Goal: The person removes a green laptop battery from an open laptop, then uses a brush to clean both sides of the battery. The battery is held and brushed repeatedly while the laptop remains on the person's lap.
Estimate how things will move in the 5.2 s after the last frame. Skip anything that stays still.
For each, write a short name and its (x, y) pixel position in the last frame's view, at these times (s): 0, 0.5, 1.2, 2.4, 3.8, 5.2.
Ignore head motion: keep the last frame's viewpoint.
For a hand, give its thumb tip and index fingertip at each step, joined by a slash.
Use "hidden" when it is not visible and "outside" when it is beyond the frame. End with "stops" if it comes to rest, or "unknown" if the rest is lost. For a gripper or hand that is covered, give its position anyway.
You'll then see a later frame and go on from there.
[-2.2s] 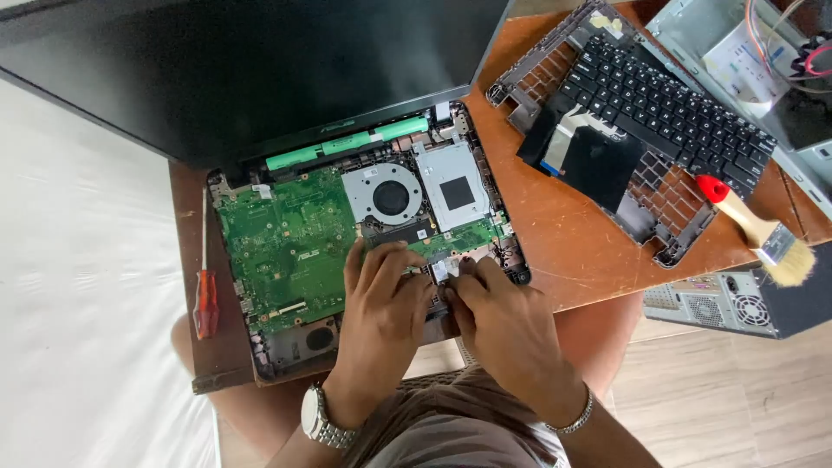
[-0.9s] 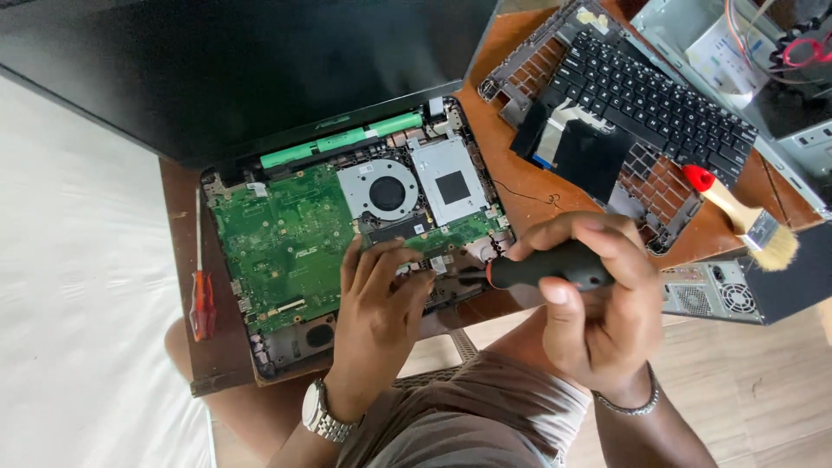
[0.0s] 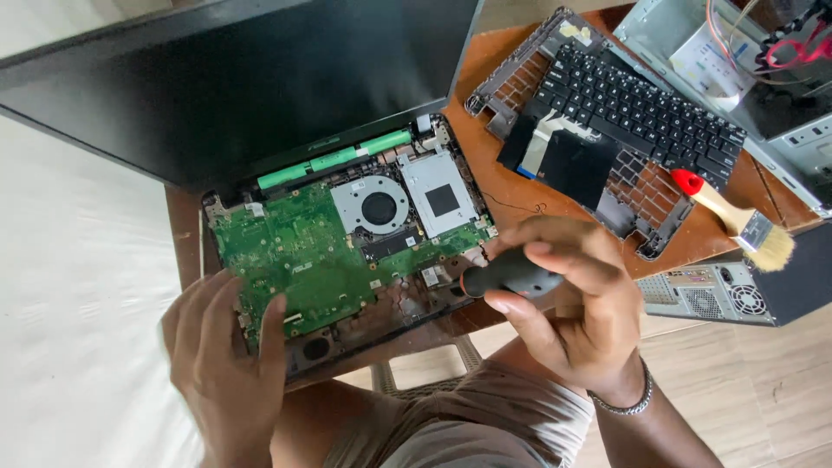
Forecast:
open ASUS laptop: (328, 218) (324, 221) (334, 225) (349, 227) stops
black-handled screwdriver: (507, 276) (511, 288) (580, 301) (552, 265) (555, 268) (439, 157)
left hand: (276, 296)/(242, 282) (353, 357)/(281, 337) (387, 408)/(358, 397) (548, 278)/(525, 261) (539, 298)/(556, 278) (453, 214)/(478, 134)
right hand: (500, 299)/(537, 253) (514, 315)/(542, 271) (558, 327)/(593, 281) (554, 308)/(546, 237) (554, 300)/(580, 267) (535, 297)/(521, 261)

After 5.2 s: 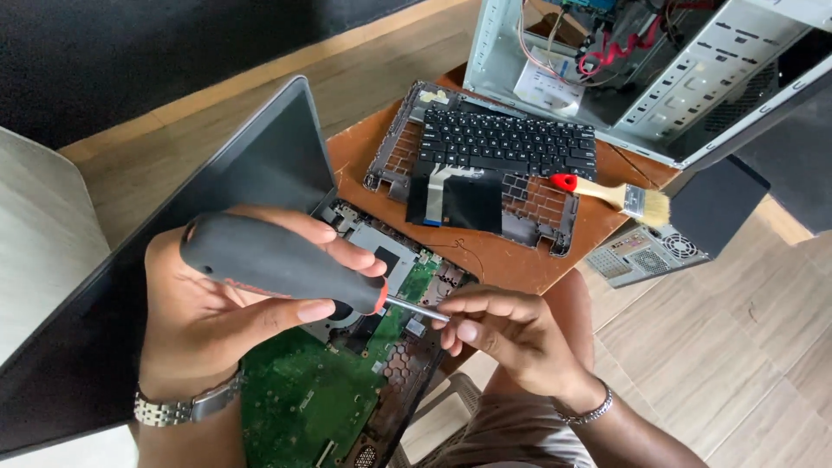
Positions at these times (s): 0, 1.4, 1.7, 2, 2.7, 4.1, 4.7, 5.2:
black-handled screwdriver: (306, 269) (426, 297) (444, 295) (416, 284) (405, 292) (428, 291) (413, 281) (410, 280)
small wireless card: hidden hidden hidden hidden (400, 328) (433, 352) (424, 343) (427, 341)
left hand: (334, 308)/(331, 241) (425, 329)/(428, 280) (429, 327)/(435, 289) (401, 311)/(394, 293) (391, 316)/(394, 270) (434, 340)/(431, 345) (426, 335)/(427, 333) (424, 335)/(423, 331)
right hand: (462, 333)/(440, 307) (531, 279)/(531, 262) (440, 349)/(462, 263) (423, 341)/(420, 315) (420, 331)/(430, 328) (449, 326)/(444, 330) (445, 326)/(445, 334) (445, 327)/(440, 327)

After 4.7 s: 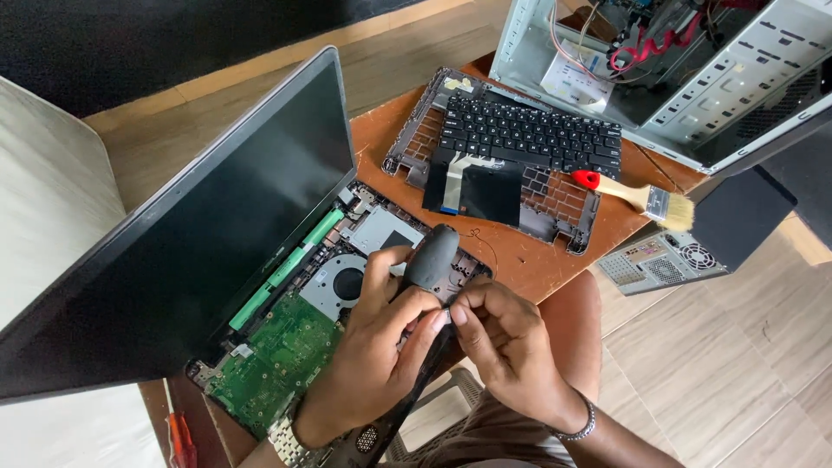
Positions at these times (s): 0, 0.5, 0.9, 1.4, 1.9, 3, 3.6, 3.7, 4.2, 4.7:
black-handled screwdriver: (429, 263) (426, 261) (415, 256) (430, 265) (435, 269) (433, 279) (353, 228) (347, 223) (330, 209) (321, 206)
small wireless card: (445, 316) (443, 315) (437, 309) (446, 321) (455, 323) (474, 322) (539, 259) stops
left hand: (440, 317)/(439, 316) (437, 317)/(436, 314) (427, 310)/(428, 309) (438, 316)/(438, 320) (451, 334)/(459, 316) (445, 322)/(452, 312) (388, 271)/(395, 263) (380, 267)/(389, 257) (362, 252)/(367, 245) (351, 249)/(361, 248)
right hand: (458, 312)/(457, 320) (458, 311)/(453, 312) (460, 319)/(455, 325) (460, 320)/(457, 330) (477, 330)/(473, 322) (486, 328)/(480, 317) (550, 274)/(547, 260) (551, 271)/(547, 256) (454, 345)/(450, 335) (441, 377)/(454, 340)

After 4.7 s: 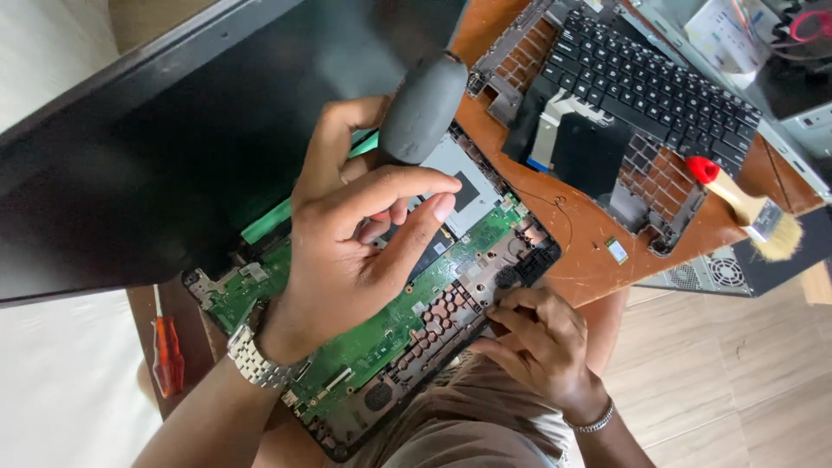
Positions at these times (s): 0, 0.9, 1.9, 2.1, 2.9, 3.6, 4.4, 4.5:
open ASUS laptop: (318, 241) (301, 270) (349, 255) (349, 250) (346, 250) (333, 253) stops
black-handled screwdriver: (419, 120) (481, 165) (565, 279) (544, 262) (527, 302) (541, 319) (549, 232) (542, 228)
left hand: (445, 194)/(457, 196) (474, 268)/(487, 260) outside outside/(31, 324) outside outside (304, 305)/(282, 251) (306, 308)/(288, 251)
right hand: (469, 348)/(492, 312) (476, 349)/(496, 311) (549, 288)/(578, 256) (527, 275)/(568, 269) (514, 313)/(555, 279) (516, 325)/(555, 290) (546, 249)/(574, 213) (545, 246)/(567, 208)

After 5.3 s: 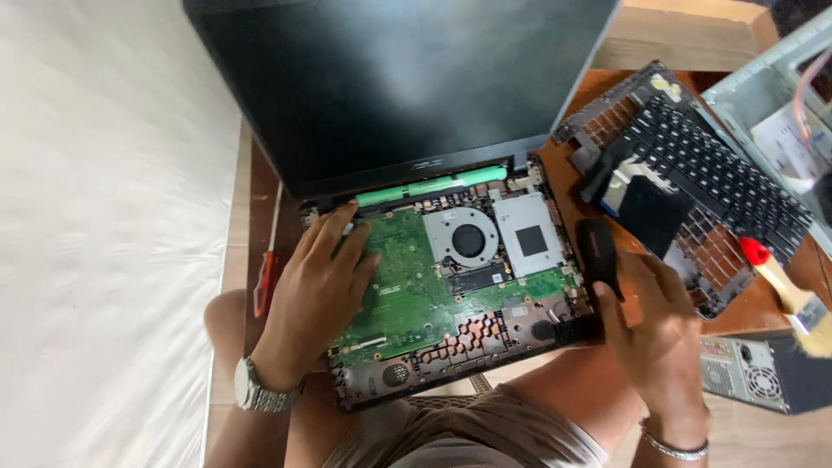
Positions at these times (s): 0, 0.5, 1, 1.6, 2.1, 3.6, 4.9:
left hand: (376, 256)/(368, 228) (374, 237)/(366, 214) (372, 237)/(363, 214) (365, 232)/(372, 223) (361, 230)/(370, 222) (355, 234)/(371, 229) (228, 51)/(262, 129)
right hand: (602, 287)/(619, 251) (587, 234)/(609, 197) (497, 180)/(514, 202) (507, 174)/(508, 163) (511, 171)/(509, 160) (477, 187)/(482, 173) (442, 189)/(436, 180)

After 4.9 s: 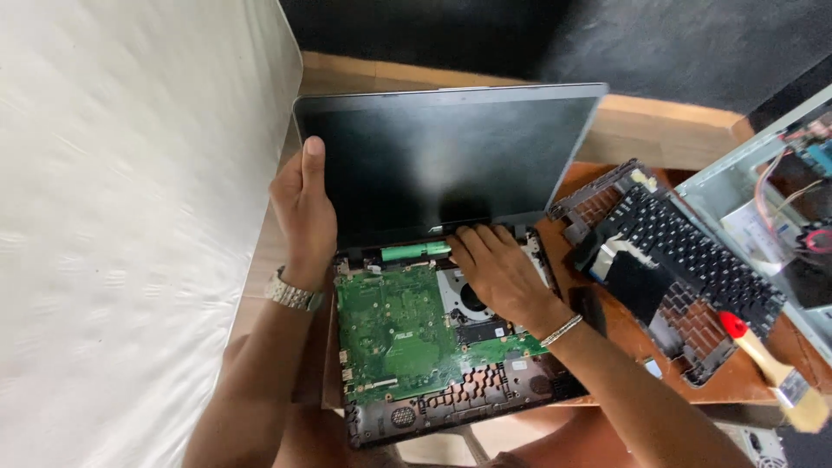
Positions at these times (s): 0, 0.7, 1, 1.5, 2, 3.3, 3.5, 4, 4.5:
green laptop battery: (443, 248) (443, 247) (443, 248) (443, 247) (443, 248) (443, 246) (442, 246) (445, 237) (575, 324)
left hand: (305, 140)/(318, 194) (314, 153)/(324, 208) (316, 153)/(322, 209) (315, 154)/(319, 210) (371, 191)/(283, 176) (370, 273)/(369, 276) (367, 276)/(369, 281) (367, 272)/(372, 280) (419, 270)/(410, 255)
right hand: (454, 251)/(449, 243) (460, 249)/(448, 238) (462, 254)/(449, 243) (462, 255)/(449, 238) (462, 253)/(447, 236) (429, 258)/(439, 244) (427, 257)/(437, 242) (423, 244)/(435, 229) (601, 306)/(548, 327)

